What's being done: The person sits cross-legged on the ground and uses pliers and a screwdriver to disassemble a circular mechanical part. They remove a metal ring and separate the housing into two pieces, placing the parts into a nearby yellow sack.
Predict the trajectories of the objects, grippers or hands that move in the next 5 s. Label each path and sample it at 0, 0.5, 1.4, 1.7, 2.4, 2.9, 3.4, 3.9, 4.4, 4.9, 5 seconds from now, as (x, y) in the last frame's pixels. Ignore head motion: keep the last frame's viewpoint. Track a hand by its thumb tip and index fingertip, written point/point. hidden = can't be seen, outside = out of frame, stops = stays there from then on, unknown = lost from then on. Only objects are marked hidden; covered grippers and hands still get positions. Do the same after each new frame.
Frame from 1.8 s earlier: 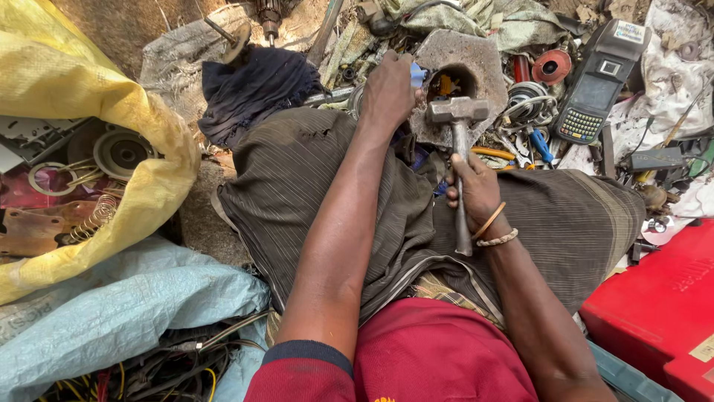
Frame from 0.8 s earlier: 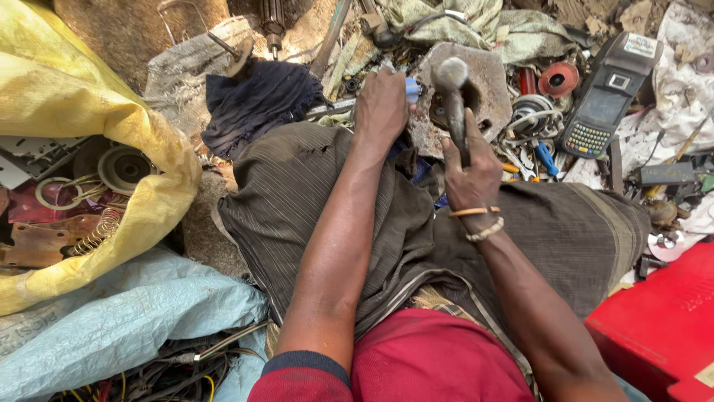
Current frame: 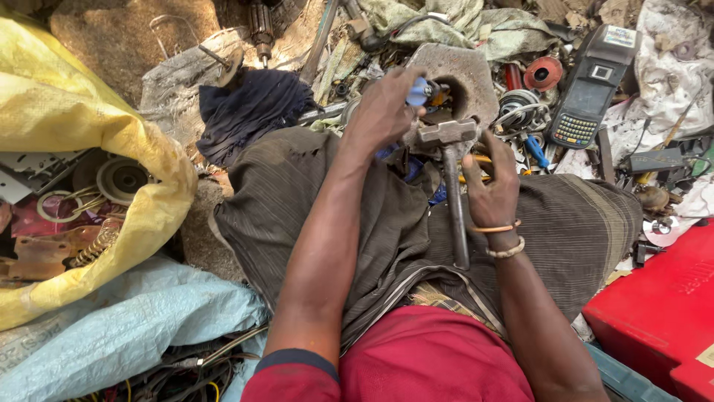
small blue plastic housing: (417, 92) (426, 133) (352, 80) (352, 84) (342, 109) (368, 174) hidden hidden hidden hidden hidden
round grey metal pulley assembly: (350, 114) (350, 114) (350, 114) (350, 114) (350, 114) (350, 114) (350, 114) (350, 114) (350, 114) (353, 105) (381, 89)
left hand: (422, 104)/(427, 71) (438, 156)/(432, 135) (336, 68)/(366, 61) (345, 91)/(364, 73) (311, 84)/(367, 101) (216, 56)/(239, 28) (124, 28)/(153, 7) (167, 60)/(179, 28) (165, 43)/(183, 19) (214, 15)/(233, 5) (244, 8)/(260, 7)
right hand: (462, 154)/(486, 128) (447, 134)/(448, 122) (315, 168)/(309, 138) (381, 123)/(379, 104) (450, 127)/(386, 122) (362, 181)/(358, 166) outside (428, 237)/(429, 225) (345, 152)/(352, 111) (342, 127)/(358, 70) (361, 114)/(383, 54)

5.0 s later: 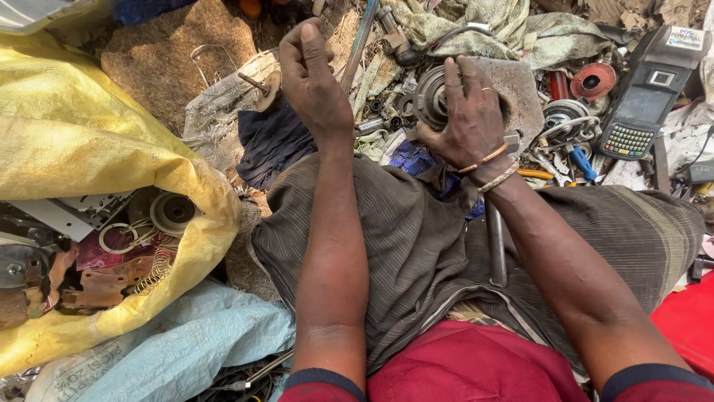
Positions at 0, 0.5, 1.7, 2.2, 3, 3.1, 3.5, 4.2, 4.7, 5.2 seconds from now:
round grey metal pulley assembly: (440, 97) (459, 101) (448, 100) (450, 95) (425, 218) (458, 236) (482, 239) (446, 173) (435, 170) (425, 179)
blue-handled screwdriver: (582, 163) (582, 163) (582, 163) (620, 150) outside outside (520, 335) (529, 233) (489, 205) (460, 203)
left hand: (312, 32)/(325, 25) (454, 138)/(454, 64) (466, 131)/(447, 93) (451, 123)/(473, 77) (412, 264)/(463, 203) (444, 285)/(498, 222) (451, 252)/(506, 232) (414, 171)/(462, 136) (408, 163)/(442, 138) (397, 167)/(428, 150)
right hand: (418, 126)/(447, 62) (485, 188)/(519, 159) (575, 176)/(583, 170) (626, 165)/(640, 159) outside outside (495, 377)/(504, 346) (529, 268)/(527, 241) (514, 252)/(498, 223) (481, 247)/(470, 220)

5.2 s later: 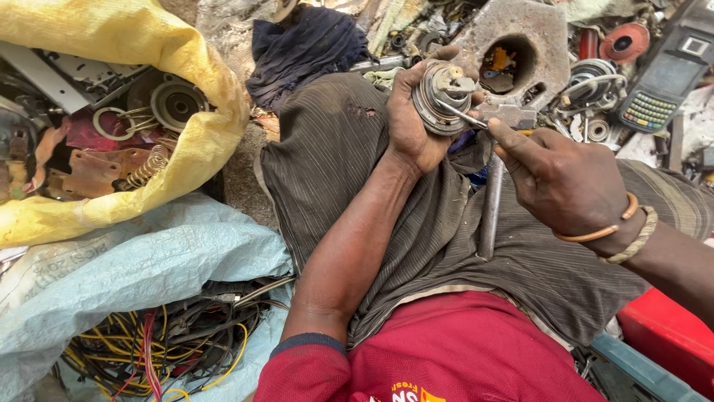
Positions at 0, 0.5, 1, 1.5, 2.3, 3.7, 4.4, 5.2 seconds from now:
round grey metal pulley assembly: (445, 96) (446, 111) (424, 107) (396, 93) (406, 91) (392, 54) (379, 59) (416, 72)
blue-handled screwdriver: (480, 123) (481, 130) (475, 116) (421, 127) (461, 136) (415, 91) (412, 94) (471, 84)
left hand: (421, 65)/(456, 50) (425, 77)/(461, 70) (411, 70)/(430, 60) (370, 67)/(383, 58) (387, 58)/(398, 55) (364, 28)/(377, 17) (348, 36)/(362, 27) (405, 27)/(427, 19)
right hand: (501, 157)/(493, 128) (504, 148)/(491, 133) (492, 146)/(492, 125) (433, 141)/(426, 145) (450, 140)/(453, 131) (421, 104)/(423, 95) (401, 94)/(417, 63) (474, 115)/(479, 87)

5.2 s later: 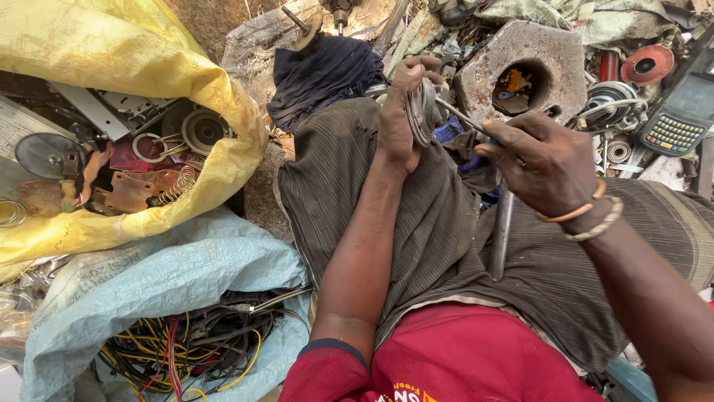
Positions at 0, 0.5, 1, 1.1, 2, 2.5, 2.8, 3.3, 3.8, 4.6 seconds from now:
round grey metal pulley assembly: (423, 109) (424, 112) (388, 91) (393, 95) (412, 101) (404, 103) (408, 101) (407, 94) (437, 94) (464, 121)
blue-handled screwdriver: (474, 125) (480, 135) (408, 121) (414, 117) (442, 129) (455, 128) (479, 163) (440, 168) (468, 139) (557, 159)
left hand: (412, 70)/(434, 61) (400, 75)/(433, 78) (360, 72)/(380, 65) (364, 74)/(382, 67) (382, 75)/(397, 67) (375, 77)/(387, 62) (382, 75)/(385, 60) (407, 89)/(386, 66) (451, 97)/(419, 74) (488, 152)/(459, 81)
right hand: (478, 152)/(483, 126) (457, 138)/(459, 114) (417, 119)/(422, 91) (416, 120)/(419, 94) (438, 132)/(452, 124) (462, 136)/(471, 126) (483, 173)/(487, 164) (451, 172)/(435, 174) (467, 153)/(460, 151) (542, 172)/(530, 127)

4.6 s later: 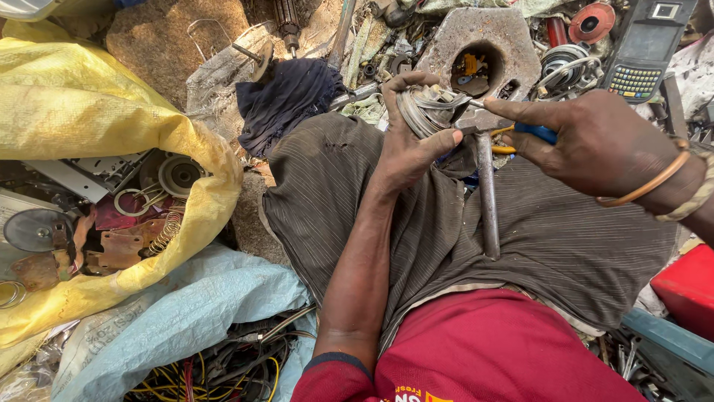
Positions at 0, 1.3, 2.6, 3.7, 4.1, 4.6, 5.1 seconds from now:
round grey metal pulley assembly: (430, 112) (441, 123) (444, 122) (467, 127) (483, 167) (443, 108) (499, 123)
blue-handled screwdriver: (524, 128) (490, 110) (476, 114) (525, 129) (535, 129) (465, 169) (465, 169)
left hand: (458, 136)/(417, 76) (458, 136)/(434, 98) (458, 141)/(432, 92) (487, 155)/(450, 71) (492, 205)/(494, 93) (436, 102)/(436, 65) (516, 163)/(512, 121)
right hand: (513, 144)/(492, 104) (527, 129)/(506, 111) (514, 137)/(495, 116) (513, 143)/(509, 113) (557, 148)/(539, 128) (498, 138)/(479, 113) (564, 133)/(523, 104)

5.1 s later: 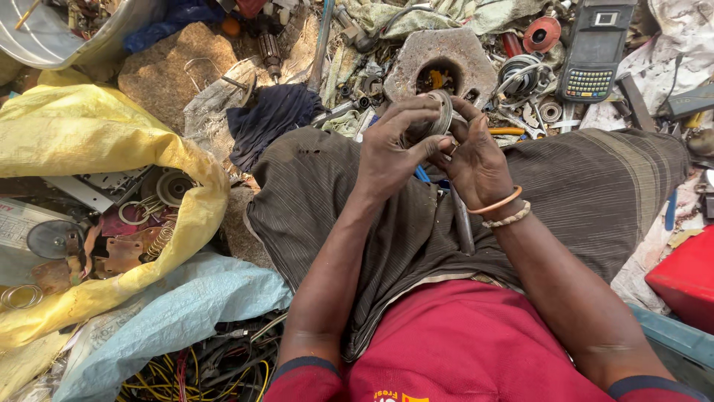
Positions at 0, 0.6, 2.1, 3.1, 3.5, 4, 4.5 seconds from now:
round grey metal pulley assembly: (433, 116) (450, 160) (417, 131) (419, 281) (429, 225) (451, 200) (445, 269)
left hand: (451, 149)/(442, 114) (455, 154)/(461, 128) (436, 149)/(397, 79) (411, 323)/(454, 240) (427, 270)/(447, 174) (463, 232)/(474, 158) (437, 302)/(491, 225)
right hand: (486, 120)/(455, 100) (481, 129)/(452, 114) (422, 151)/(424, 122) (488, 293)/(497, 280) (474, 236)/(484, 226) (482, 242)/(524, 231) (549, 298)/(561, 267)

